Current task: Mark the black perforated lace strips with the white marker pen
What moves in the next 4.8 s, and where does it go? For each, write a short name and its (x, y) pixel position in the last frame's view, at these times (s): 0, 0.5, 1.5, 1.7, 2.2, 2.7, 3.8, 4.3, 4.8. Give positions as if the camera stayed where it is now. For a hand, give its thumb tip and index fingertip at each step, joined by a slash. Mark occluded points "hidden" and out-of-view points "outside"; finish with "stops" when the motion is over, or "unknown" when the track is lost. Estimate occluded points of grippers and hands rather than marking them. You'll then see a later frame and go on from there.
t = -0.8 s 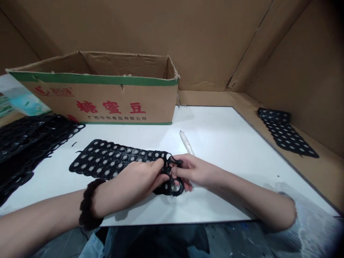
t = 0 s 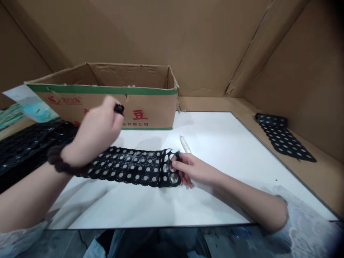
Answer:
black perforated lace strip: (132, 167) (133, 171) (129, 162) (132, 164) (136, 171) (142, 176) (142, 171) (150, 178) (142, 173)
left hand: (120, 111)/(121, 106) (142, 108)/(132, 108) (166, 178)/(154, 183) (162, 180)/(157, 185) (97, 74)/(94, 68) (173, 158)/(163, 162) (108, 67)/(100, 59) (173, 172)/(160, 171) (102, 81)/(105, 82)
right hand: (173, 166)/(176, 169) (174, 188)/(180, 190) (168, 184)/(168, 182) (168, 186)/(169, 183) (178, 188)/(179, 184) (176, 164)/(171, 160) (175, 160)/(176, 160) (170, 159)/(174, 164) (172, 158)/(174, 163)

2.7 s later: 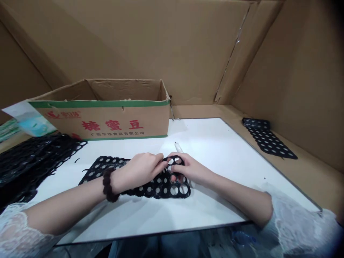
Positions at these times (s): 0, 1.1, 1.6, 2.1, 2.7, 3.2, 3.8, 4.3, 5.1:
black perforated lace strip: (139, 183) (138, 177) (146, 184) (139, 180) (142, 179) (140, 178) (145, 173) (137, 167) (144, 177)
left hand: (168, 163)/(159, 168) (107, 86)/(99, 79) (168, 177)/(156, 177) (102, 97)/(104, 98) (171, 186)/(160, 183) (125, 119)/(127, 123) (170, 188)/(154, 181) (157, 183)/(156, 189) (155, 144)/(142, 148)
right hand: (171, 169)/(166, 165) (169, 165)/(171, 165) (165, 164)/(168, 168) (166, 163)/(169, 167) (163, 171)/(168, 175) (164, 168)/(170, 170) (167, 162)/(172, 167) (162, 170)/(170, 168) (167, 164)/(168, 161)

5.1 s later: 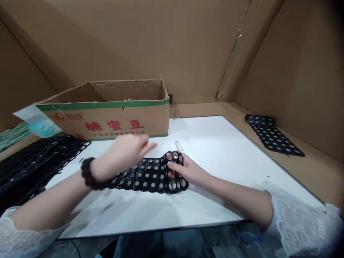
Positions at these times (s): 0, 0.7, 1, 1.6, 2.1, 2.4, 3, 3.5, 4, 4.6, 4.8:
black perforated lace strip: (144, 176) (148, 179) (142, 174) (151, 180) (143, 173) (147, 171) (141, 171) (153, 165) (158, 153) (160, 146) (154, 150)
left hand: (154, 143)/(142, 147) (160, 155)/(155, 164) (103, 95)/(93, 81) (162, 163)/(158, 172) (106, 91)/(98, 83) (169, 172)/(159, 176) (98, 92)/(90, 78) (169, 176)/(159, 173) (163, 161)/(160, 162) (156, 149)/(158, 153) (92, 87)/(97, 83)
right hand: (167, 162)/(168, 160) (173, 169)/(173, 163) (170, 162)/(171, 160) (167, 164)/(165, 167) (171, 160)/(171, 162) (168, 158)/(168, 170) (167, 158)/(168, 166) (165, 163)/(169, 167) (166, 156)/(165, 157) (164, 152)/(165, 150) (168, 152)/(170, 149)

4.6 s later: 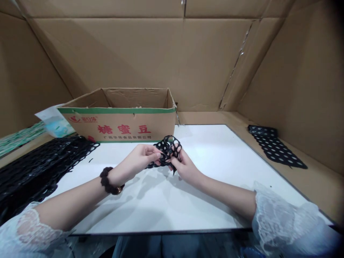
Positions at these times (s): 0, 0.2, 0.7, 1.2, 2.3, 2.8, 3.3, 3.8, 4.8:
black perforated lace strip: (166, 150) (160, 154) (165, 150) (164, 151) (167, 157) (165, 159) (165, 160) (166, 162) (160, 166)
left hand: (162, 154)/(163, 157) (112, 96)/(115, 92) (167, 162)/(166, 167) (161, 160)/(163, 159) (164, 164)/(164, 156) (160, 165)/(165, 157) (112, 106)/(117, 107) (166, 157)/(162, 154) (114, 97)/(111, 84)
right hand: (169, 156)/(171, 154) (173, 157)/(175, 154) (173, 160)/(172, 155) (165, 162)/(170, 160) (168, 164)/(172, 167) (166, 164)/(168, 167) unknown

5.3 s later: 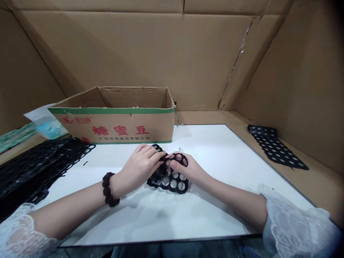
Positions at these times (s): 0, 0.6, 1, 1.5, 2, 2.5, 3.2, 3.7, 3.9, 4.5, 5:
black perforated lace strip: (166, 173) (168, 176) (163, 174) (163, 170) (162, 164) (158, 160) (179, 105) (170, 111) (167, 120) (164, 121) (167, 116)
left hand: (162, 162)/(167, 155) (166, 167)/(171, 159) (110, 109)/(115, 106) (164, 164)/(171, 153) (165, 171)/(173, 155) (158, 159)/(165, 157) (87, 33)/(94, 32) (159, 105)/(161, 92) (156, 108)/(164, 94) (156, 96)/(169, 104) (103, 73)/(110, 76)
right hand: (168, 162)/(167, 163) (171, 162)/(167, 163) (172, 164)/(167, 167) (170, 169)/(165, 164) (167, 163)/(170, 170) (161, 158)/(160, 164) (193, 74)/(190, 79) (174, 91)/(173, 97) (159, 103)/(163, 108) (160, 103)/(160, 112) (168, 100)/(168, 107)

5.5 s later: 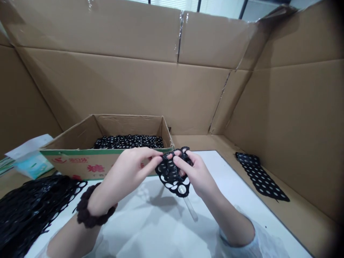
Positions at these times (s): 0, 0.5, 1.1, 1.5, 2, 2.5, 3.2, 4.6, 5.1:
black perforated lace strip: (173, 173) (165, 183) (163, 183) (164, 177) (162, 187) (167, 186) (166, 176) (166, 172) (161, 179)
left hand: (160, 158)/(160, 160) (128, 133)/(128, 126) (162, 160)/(169, 157) (143, 156)/(154, 149) (158, 157)/(161, 149) (116, 128)/(121, 125) (153, 153)/(154, 162) (148, 147)/(152, 152) (154, 154)/(163, 150)
right hand: (173, 157)/(171, 158) (167, 175)/(161, 173) (164, 170)/(162, 176) (169, 171)/(167, 172) (165, 173)/(160, 175) (169, 174)/(163, 176) (165, 163)/(166, 168) (164, 166)/(162, 165) (158, 187)/(153, 185)

